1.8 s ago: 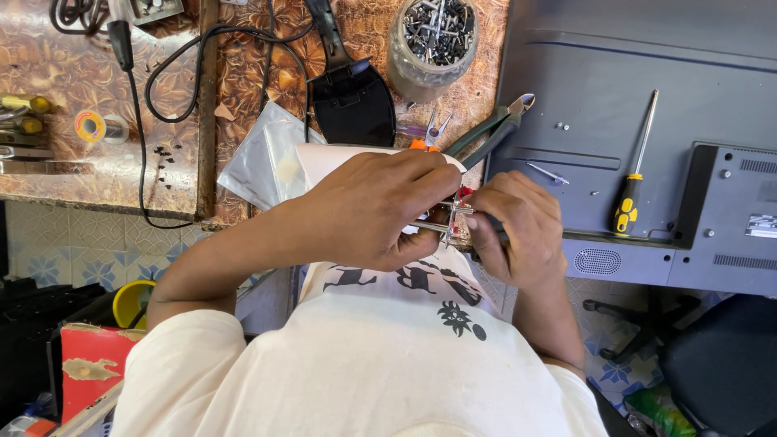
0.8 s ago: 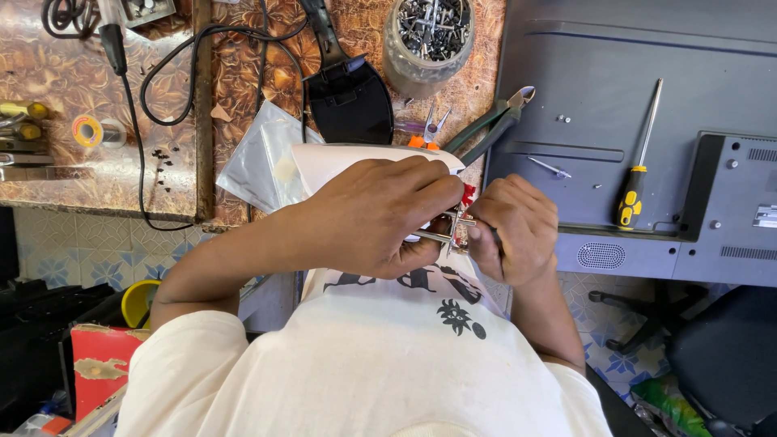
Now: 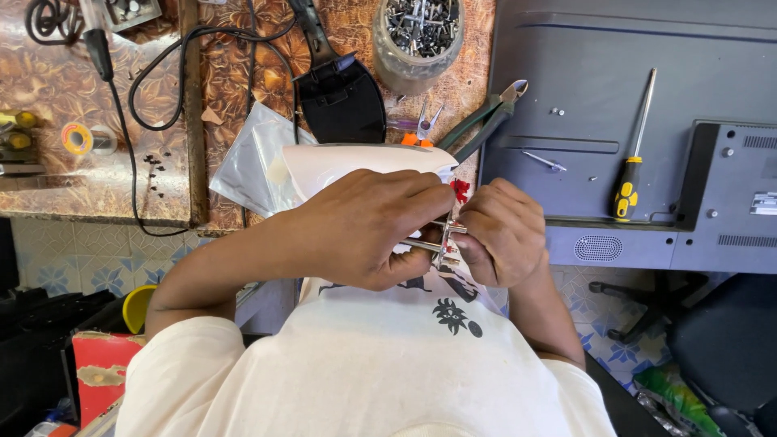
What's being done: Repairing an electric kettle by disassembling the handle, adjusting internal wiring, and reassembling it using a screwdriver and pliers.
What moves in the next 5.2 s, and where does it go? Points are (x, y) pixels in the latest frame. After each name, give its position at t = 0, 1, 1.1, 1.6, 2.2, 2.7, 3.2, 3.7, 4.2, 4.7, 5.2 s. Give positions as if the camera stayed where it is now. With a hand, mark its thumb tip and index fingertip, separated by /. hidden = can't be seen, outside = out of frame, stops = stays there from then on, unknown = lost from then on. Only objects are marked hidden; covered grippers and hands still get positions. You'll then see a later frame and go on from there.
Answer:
metal kettle heating element: (444, 243) (437, 213) (433, 208) (428, 204) (428, 207) (437, 219) (438, 226) (444, 245) (442, 235) (442, 236) (443, 242)
green-handled cutting pliers: (488, 115) (488, 115) (488, 115) (479, 96) (579, 153) (485, 202) (483, 213) (485, 233) stops
left hand: (423, 252)/(430, 224) (419, 220)/(426, 198) (431, 212)/(433, 198) (426, 210)/(437, 205) (414, 222)/(437, 210) (423, 237)/(452, 231) (421, 242)/(454, 238) (429, 257)/(450, 260) (429, 245)/(447, 252) stops
right hand: (460, 240)/(461, 223) (469, 205)/(461, 219) (502, 189)/(476, 202) (450, 116)/(510, 79) (561, 187)/(542, 126) (471, 178)/(481, 157) (466, 188)/(476, 166) (464, 213)/(469, 201) (483, 215)/(473, 204) (473, 210)/(473, 208) (467, 208)/(475, 211)

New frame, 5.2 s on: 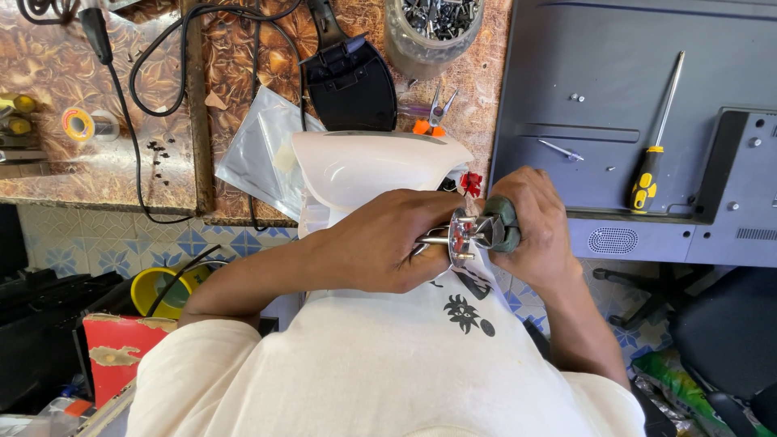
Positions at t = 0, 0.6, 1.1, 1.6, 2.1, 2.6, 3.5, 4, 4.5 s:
metal kettle heating element: (458, 239) (457, 247) (471, 248) (474, 241) (478, 243) (432, 217) (231, 143) hidden hidden
green-handled cutting pliers: (500, 226) (498, 228) (508, 223) (555, 239) (545, 257) (615, 207) (463, 122) (473, 119) (473, 119)
white plastic kettle body: (370, 172) (370, 172) (370, 172) (370, 172) (370, 172) (370, 172) (370, 172) (388, 176) (392, 178)
left hand: (444, 247)/(459, 243) (443, 252)/(451, 238) (465, 249)/(479, 227) (459, 244)/(480, 218) (463, 245)/(477, 227) (433, 224)/(419, 227) (245, 137)/(247, 125) (331, 167)/(325, 151) (360, 179)/(356, 165)
right hand: (480, 202)/(489, 204) (479, 204)/(488, 208) (478, 204)/(486, 193) (496, 236)/(498, 226) (492, 236)/(498, 228) (577, 189)/(585, 189) (456, 146)/(475, 101) (465, 219)/(470, 199) (442, 234)/(461, 196)

